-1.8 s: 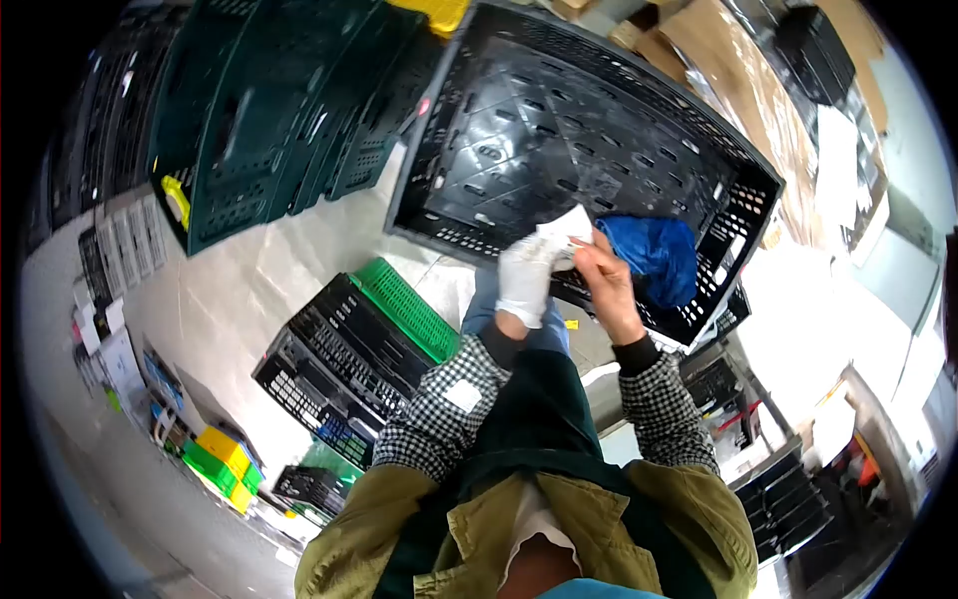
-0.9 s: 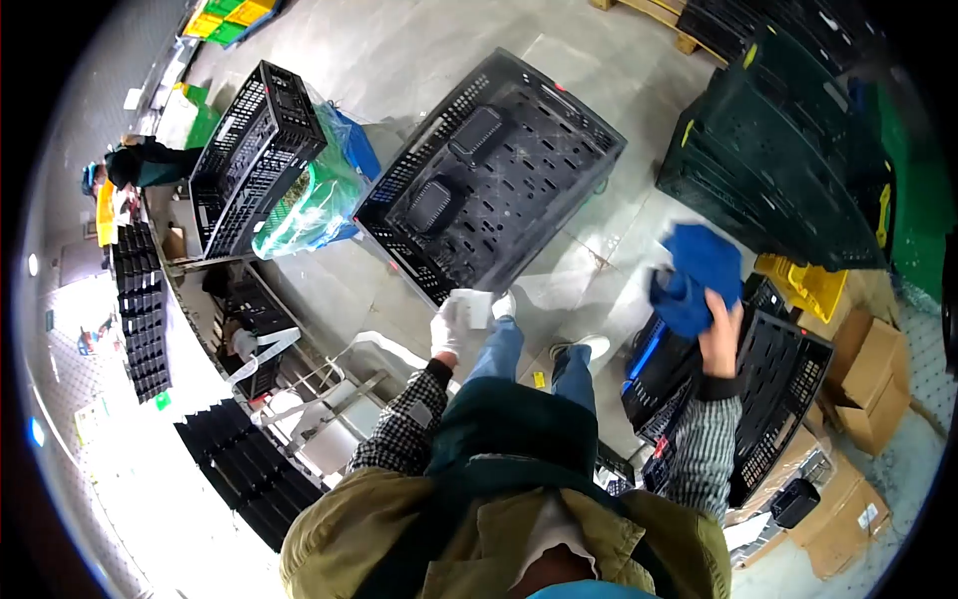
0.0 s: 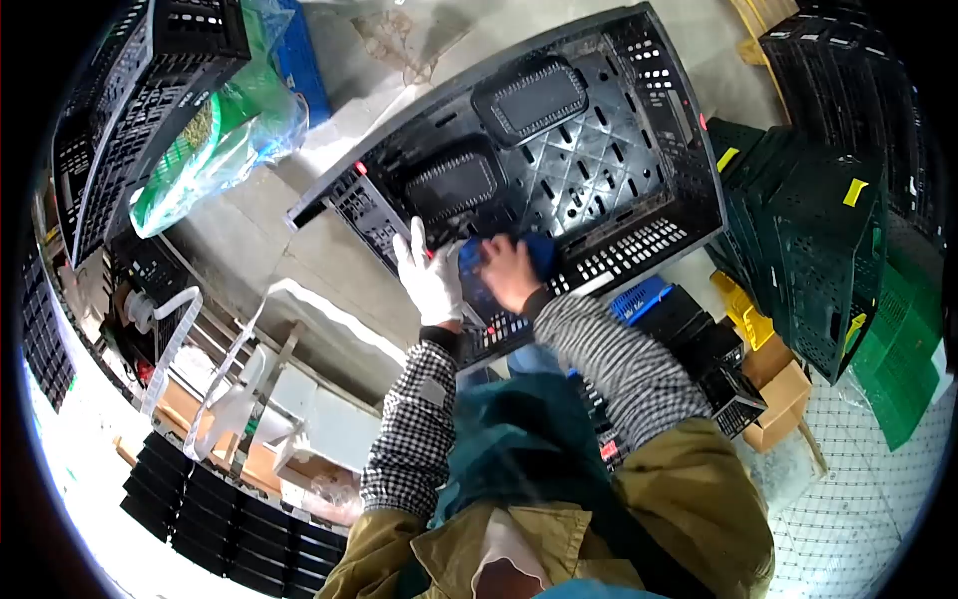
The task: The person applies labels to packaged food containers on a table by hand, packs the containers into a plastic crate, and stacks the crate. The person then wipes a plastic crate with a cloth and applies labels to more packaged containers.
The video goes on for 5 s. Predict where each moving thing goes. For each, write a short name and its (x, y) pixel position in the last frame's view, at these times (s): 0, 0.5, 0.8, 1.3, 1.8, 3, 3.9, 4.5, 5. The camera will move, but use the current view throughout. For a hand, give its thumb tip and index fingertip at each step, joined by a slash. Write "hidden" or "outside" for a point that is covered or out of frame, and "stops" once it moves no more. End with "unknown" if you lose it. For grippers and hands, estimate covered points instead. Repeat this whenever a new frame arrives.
blue cloth: (501, 267) (635, 186) (639, 187) (492, 271) (590, 93) (569, 74) (624, 169) (387, 198) (177, 338)
folded strip of white labels: (449, 258) (476, 267) (449, 280) (409, 298) (457, 165) (384, 279) (373, 278) (378, 286) (192, 358)
black plastic crate: (524, 180) (519, 198) (533, 190) (513, 202) (514, 198) (512, 198) (527, 203) (538, 187) (515, 188)
empty black plastic tray: (449, 183) (449, 183) (449, 183) (449, 183) (460, 185) (456, 281) stops
empty black plastic tray: (534, 99) (534, 99) (534, 99) (534, 99) (531, 103) (544, 212) (544, 212) (544, 212) hidden
left hand: (458, 250)/(456, 242) (433, 278)/(426, 257) (401, 296)/(397, 281) (398, 306)/(401, 297) (448, 162)/(442, 139) (373, 281)/(375, 274) (370, 284)/(375, 269) (378, 294)/(381, 281) (192, 365)/(194, 355)
right hand: (490, 270)/(489, 256) (651, 175)/(645, 156) (651, 178)/(648, 159) (485, 304)/(478, 299) (606, 74)/(575, 50) (556, 76)/(576, 59) (634, 176)/(649, 148) (368, 222)/(356, 204) (175, 259)/(201, 210)

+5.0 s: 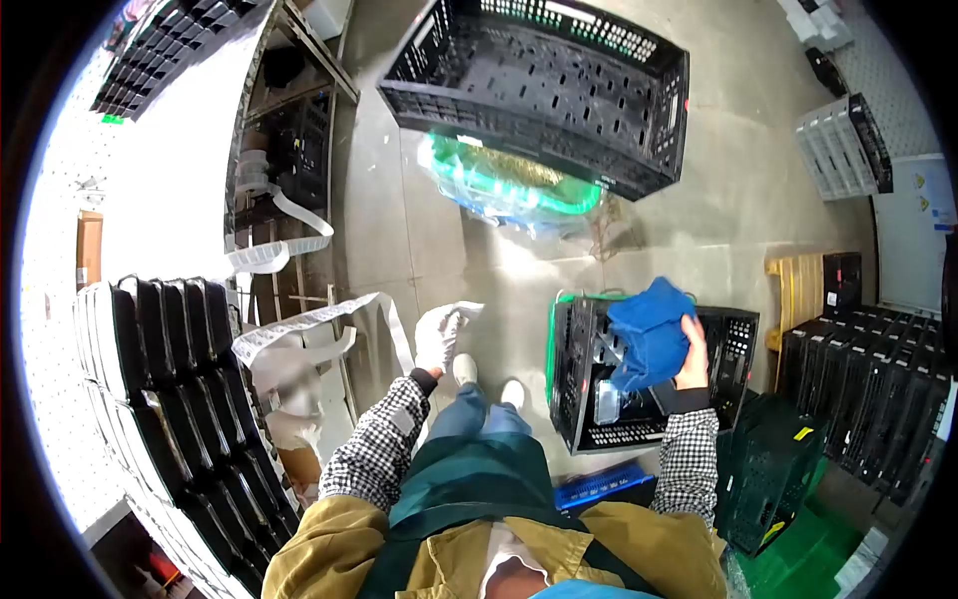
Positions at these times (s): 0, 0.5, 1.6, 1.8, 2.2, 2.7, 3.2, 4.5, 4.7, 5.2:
blue cloth: (651, 332) (601, 75) (600, 123) (504, 80) (617, 142) (533, 104) (614, 186) (574, 212) (553, 211) hidden
folded strip of white labels: (464, 311) (470, 89) (480, 87) (481, 88) (478, 85) (480, 86) (433, 216) hidden hidden hidden
black plastic crate: (539, 93) (539, 93) (539, 90) (538, 89) (538, 87) (533, 78) (453, 68) stops
left hand: (460, 316)/(463, 311) (460, 94)/(465, 84) (466, 85)/(468, 79) (468, 86)/(468, 80) (466, 83)/(468, 80) (462, 84)/(461, 79) (422, 211)/(426, 211) (410, 361)/(414, 362) (413, 349)/(412, 349) (166, 398)/(162, 406)
right hand: (688, 314)/(678, 299) (616, 75)/(648, 61) (598, 119)/(606, 108) (471, 79)/(473, 70) (613, 162)/(605, 162) (529, 124)/(508, 101) (648, 152)/(630, 155) (503, 207)/(500, 207) (501, 221)/(498, 222) (178, 189)/(181, 188)

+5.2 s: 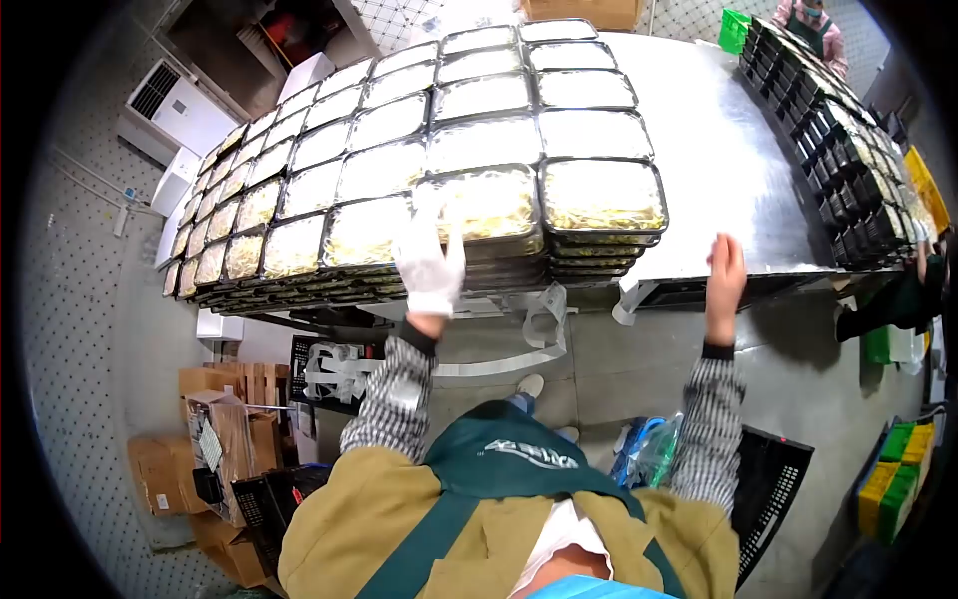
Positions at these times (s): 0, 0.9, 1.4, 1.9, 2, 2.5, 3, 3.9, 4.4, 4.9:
folded strip of white labels: hidden hidden (459, 351) (406, 333) (424, 326) (489, 280) (565, 234) (562, 202) (537, 181) (555, 175)
white printed label: hidden hidden hidden hidden (441, 304) (633, 198) (622, 188) stops
white printed label: hidden hidden hidden hidden hidden hidden (608, 175) (611, 143) (611, 132) (611, 132)
white printed label: hidden hidden hidden hidden hidden hidden hidden (589, 116) (608, 93) (603, 92)
left hand: (464, 233)/(452, 220) (404, 452)/(394, 419) (419, 388)/(386, 351) (411, 328)/(413, 318) (435, 328)/(438, 314) (488, 261)/(495, 254) (577, 221)/(579, 215) (566, 182)/(565, 175) (535, 170)/(539, 159) (563, 158)/(565, 154)
right hand: (717, 245)/(715, 238) (574, 301)/(577, 281) (475, 336)/(476, 336) (420, 333)/(422, 317) (462, 300)/(464, 296) (617, 182)/(657, 175) (623, 164)/(618, 164) (605, 106)/(598, 111) (599, 85)/(618, 63) (585, 69)/(584, 79)

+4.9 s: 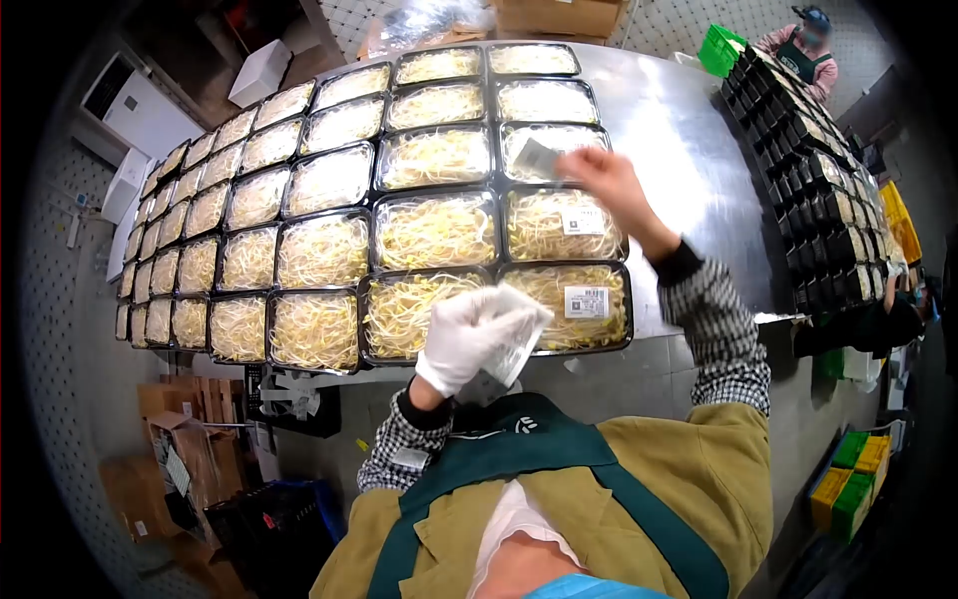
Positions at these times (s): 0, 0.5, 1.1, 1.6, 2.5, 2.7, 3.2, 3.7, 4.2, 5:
folded strip of white labels: (512, 338) (498, 329) (488, 349) (429, 368) (408, 377) (416, 373) (425, 369) (423, 350) (370, 435) (424, 365)
white printed label: (539, 157) (572, 105) (561, 104) (561, 104) (561, 104) (561, 104) (561, 104) hidden hidden hidden
left hand: (523, 316)/(526, 309) (480, 330)/(480, 311) (490, 338)/(483, 329) (430, 380)/(428, 341) (411, 382)/(405, 383) (417, 378)/(413, 376) (426, 372)/(425, 369) (410, 338)/(411, 336) (376, 427)/(380, 410) (433, 365)/(429, 350)
right hand: (563, 160)/(560, 167) (569, 95)/(585, 75) (553, 50)/(559, 53) (550, 45)/(565, 31) (558, 47)/(561, 46) (558, 54)/(562, 51) (542, 50)/(547, 50) (454, 183)/(451, 186) (439, 308)/(455, 306) (435, 307)/(442, 297)

